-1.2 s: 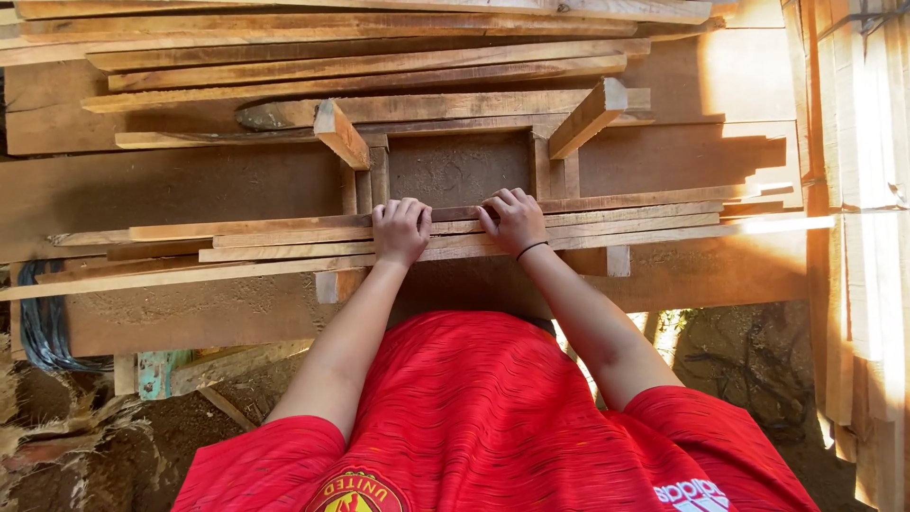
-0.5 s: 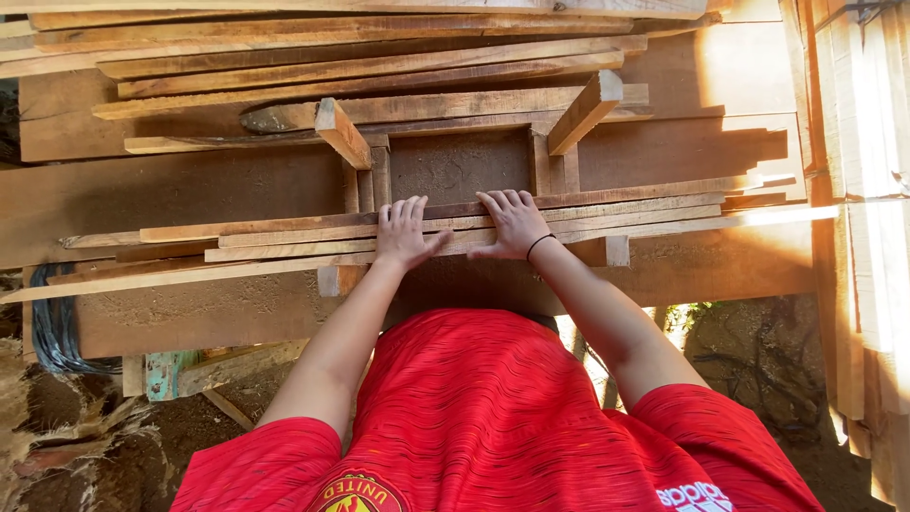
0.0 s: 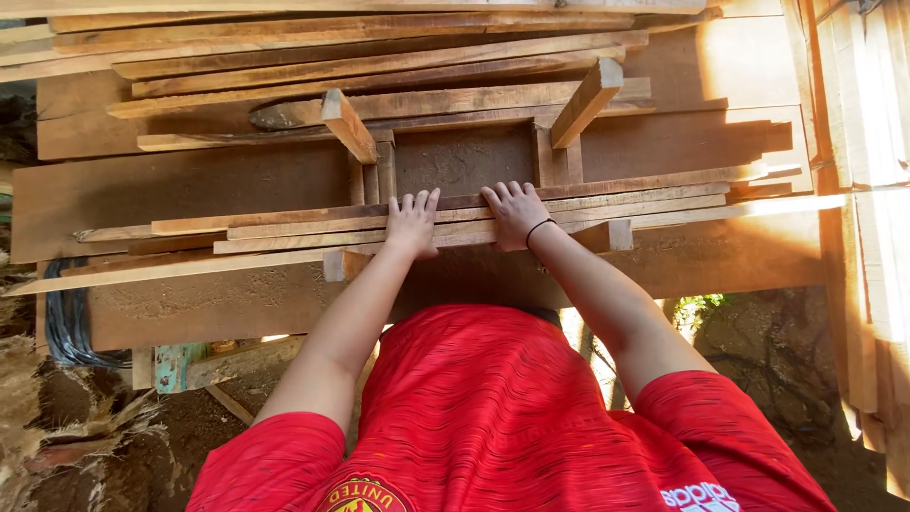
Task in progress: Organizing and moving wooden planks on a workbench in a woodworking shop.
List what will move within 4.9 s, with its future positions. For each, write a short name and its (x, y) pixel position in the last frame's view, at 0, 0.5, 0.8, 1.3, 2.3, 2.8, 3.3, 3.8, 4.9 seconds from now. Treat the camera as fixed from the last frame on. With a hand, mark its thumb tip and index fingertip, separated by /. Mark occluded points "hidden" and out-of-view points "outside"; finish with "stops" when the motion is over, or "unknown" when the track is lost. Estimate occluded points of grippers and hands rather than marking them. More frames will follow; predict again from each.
bundle of long wooden slats: (462, 222) (463, 218) (461, 213) (462, 207) (449, 169) (455, 150) (453, 145) (442, 144) (395, 127)
left hand: (429, 253)/(435, 190) (424, 248)/(447, 259) (413, 255)/(430, 237) (417, 230)/(437, 219) (410, 208)/(439, 210) (440, 140)/(427, 133) (442, 145)/(433, 143) (441, 144)/(433, 142) (323, 174)/(312, 156)
right hand: (493, 250)/(487, 188) (499, 245)/(491, 187) (502, 242)/(492, 181) (502, 237)/(493, 173) (476, 202)/(478, 131) (481, 141)/(484, 129) (483, 141)/(486, 131) (482, 139)/(483, 126) (324, 145)/(323, 139)

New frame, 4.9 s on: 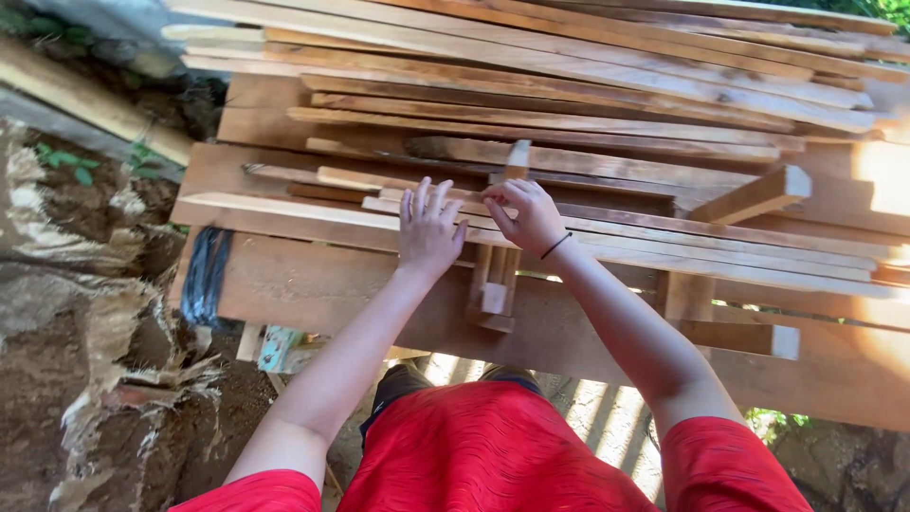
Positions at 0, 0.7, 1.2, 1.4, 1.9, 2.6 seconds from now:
black tying strap: hidden hidden (281, 235) (287, 235) (295, 239) (356, 229)
left hand: (465, 223)/(460, 204) (329, 272)/(323, 265) (280, 264)/(270, 258) (291, 268)/(280, 261) (302, 267)/(295, 264) (408, 270)/(411, 272)
right hand: (487, 202)/(487, 196) (344, 265)/(345, 256) (368, 264)/(369, 256) (365, 261)/(366, 255) (363, 269)/(366, 264) (393, 232)/(393, 246)

